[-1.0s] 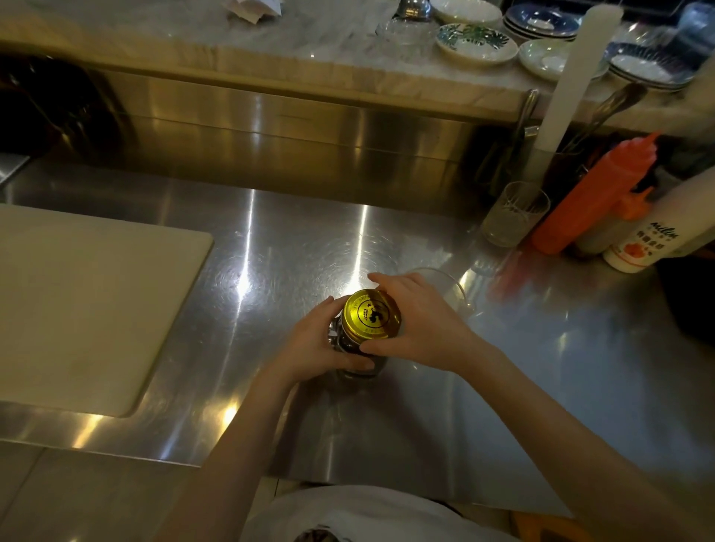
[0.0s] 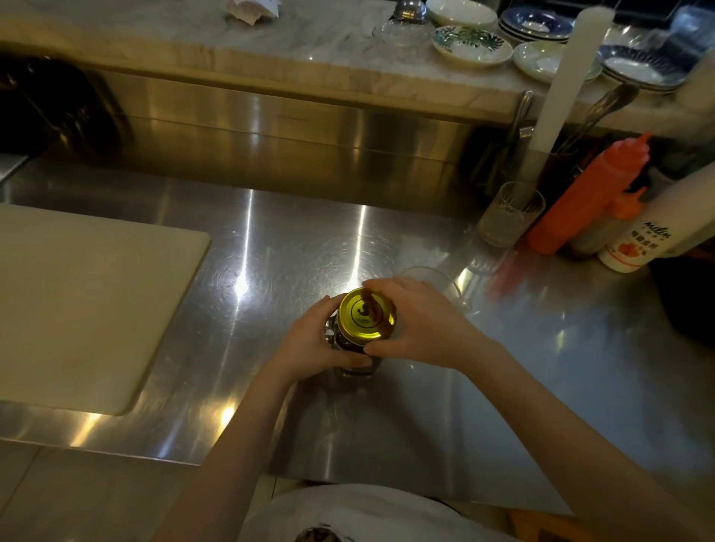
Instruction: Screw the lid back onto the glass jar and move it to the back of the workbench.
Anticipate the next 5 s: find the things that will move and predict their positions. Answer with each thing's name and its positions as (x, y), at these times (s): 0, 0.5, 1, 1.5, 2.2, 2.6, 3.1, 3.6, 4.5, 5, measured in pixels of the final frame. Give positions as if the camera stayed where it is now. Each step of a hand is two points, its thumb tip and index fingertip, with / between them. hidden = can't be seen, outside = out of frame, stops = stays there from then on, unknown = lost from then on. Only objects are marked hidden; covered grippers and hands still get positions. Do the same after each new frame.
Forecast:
gold metal jar lid: (366, 314) (366, 315) (366, 314) (363, 315) (360, 318) (344, 301) (350, 177) (355, 163) stops
glass jar with handle and dark contents: (355, 344) (356, 346) (355, 345) (352, 344) (354, 348) (337, 335) (343, 216) (352, 191) stops
left hand: (375, 362)/(363, 295) (372, 363)/(361, 295) (372, 363)/(363, 295) (372, 363)/(363, 296) (314, 320)/(328, 335) (310, 300)/(312, 322) (315, 190)/(313, 200) (330, 166)/(326, 179) (324, 172)/(327, 185) (366, 281)/(377, 256)
right hand: (361, 347)/(361, 285) (355, 333)/(374, 270) (361, 346)/(361, 274) (349, 343)/(364, 284) (393, 330)/(380, 342) (370, 302)/(354, 326) (377, 177)/(366, 211) (377, 161)/(369, 187) (374, 167)/(377, 186) (461, 250)/(450, 247)

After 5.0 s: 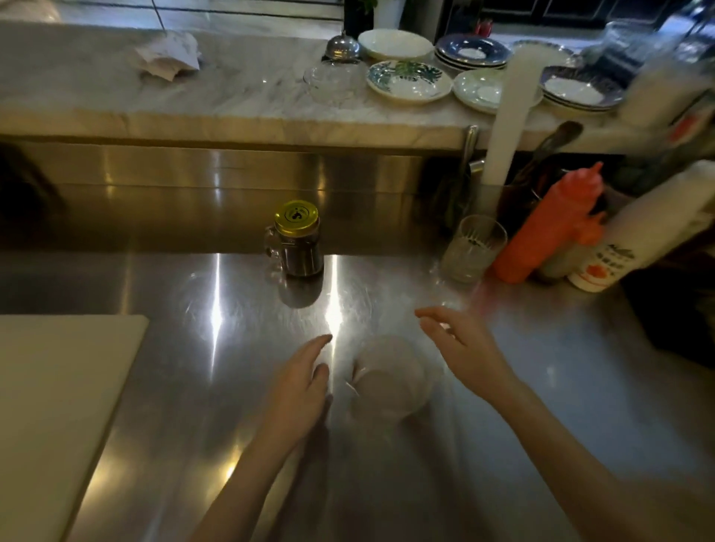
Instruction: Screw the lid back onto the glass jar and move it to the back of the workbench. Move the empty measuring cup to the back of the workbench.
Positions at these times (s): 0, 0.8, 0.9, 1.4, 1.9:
clear plastic measuring cup: (391, 378) (374, 318) (371, 288) (362, 243) (360, 245)
left hand: (323, 362)/(333, 329) (346, 343)/(349, 302) (346, 307)/(343, 273) (340, 257)/(341, 231) (336, 259)/(340, 243)
right hand: (422, 316)/(411, 310) (426, 318)/(419, 304) (419, 294)/(415, 283) (402, 243)/(391, 237) (403, 242)/(405, 233)

